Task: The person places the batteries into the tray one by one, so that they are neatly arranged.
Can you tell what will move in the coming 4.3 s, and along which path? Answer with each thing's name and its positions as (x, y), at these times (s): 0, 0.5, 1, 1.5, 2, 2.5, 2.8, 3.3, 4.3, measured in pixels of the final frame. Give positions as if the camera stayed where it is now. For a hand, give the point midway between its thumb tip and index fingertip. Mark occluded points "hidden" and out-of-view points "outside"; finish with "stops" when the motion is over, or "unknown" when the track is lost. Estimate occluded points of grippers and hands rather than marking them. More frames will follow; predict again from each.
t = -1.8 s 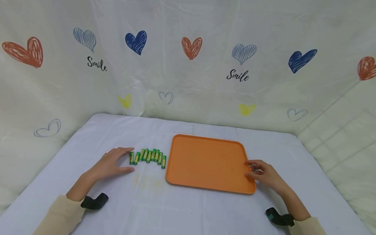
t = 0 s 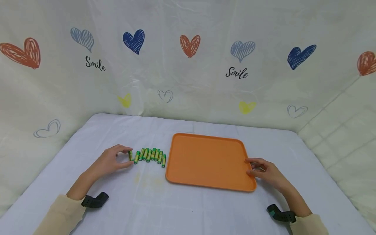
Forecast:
green and yellow battery: (130, 156) (134, 155) (142, 153) (150, 151) (159, 147) (171, 145) (177, 144) (189, 143) (205, 143)
left hand: (136, 157) (140, 156) (147, 155) (156, 154) (165, 149) (176, 147) (182, 147) (194, 146) (211, 146)

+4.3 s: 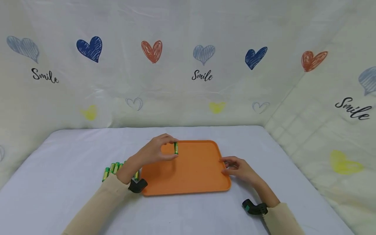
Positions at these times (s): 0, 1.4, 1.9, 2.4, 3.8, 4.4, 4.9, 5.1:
green and yellow battery: (176, 148) (200, 150) (205, 153) (211, 156) (218, 158) stops
left hand: (183, 150) (206, 152) (212, 155) (218, 159) (225, 161) stops

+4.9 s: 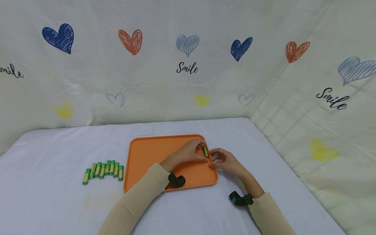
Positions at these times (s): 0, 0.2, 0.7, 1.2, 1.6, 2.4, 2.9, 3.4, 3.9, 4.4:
left hand: (212, 153) (211, 154) (208, 151) (207, 149) (205, 150) (199, 153) (195, 155) (183, 153) (168, 154) (148, 156)

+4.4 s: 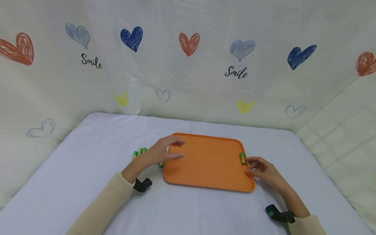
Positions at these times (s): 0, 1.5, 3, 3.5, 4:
left hand: (189, 151) (146, 152) (140, 157) (140, 155) (143, 151)

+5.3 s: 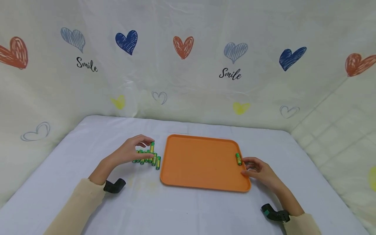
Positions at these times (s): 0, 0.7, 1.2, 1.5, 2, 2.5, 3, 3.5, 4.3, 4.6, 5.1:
green and yellow battery: (152, 148) (166, 147) (174, 145) (180, 144) (190, 144) (199, 145) (209, 147) (218, 151) (230, 155) (234, 156) (235, 157)
left hand: (158, 149) (172, 149) (180, 147) (185, 148) (195, 147) (204, 149) (214, 150) (224, 154) (237, 158) (240, 159) (242, 161)

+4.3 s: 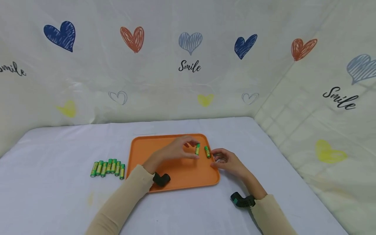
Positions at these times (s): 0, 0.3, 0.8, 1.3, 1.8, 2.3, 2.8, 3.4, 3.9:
green and yellow battery: (197, 149) (201, 150) (203, 151) stops
left hand: (204, 151) (208, 152) (210, 153) (211, 154) (212, 154) (212, 153) (210, 153) (202, 152) (193, 156)

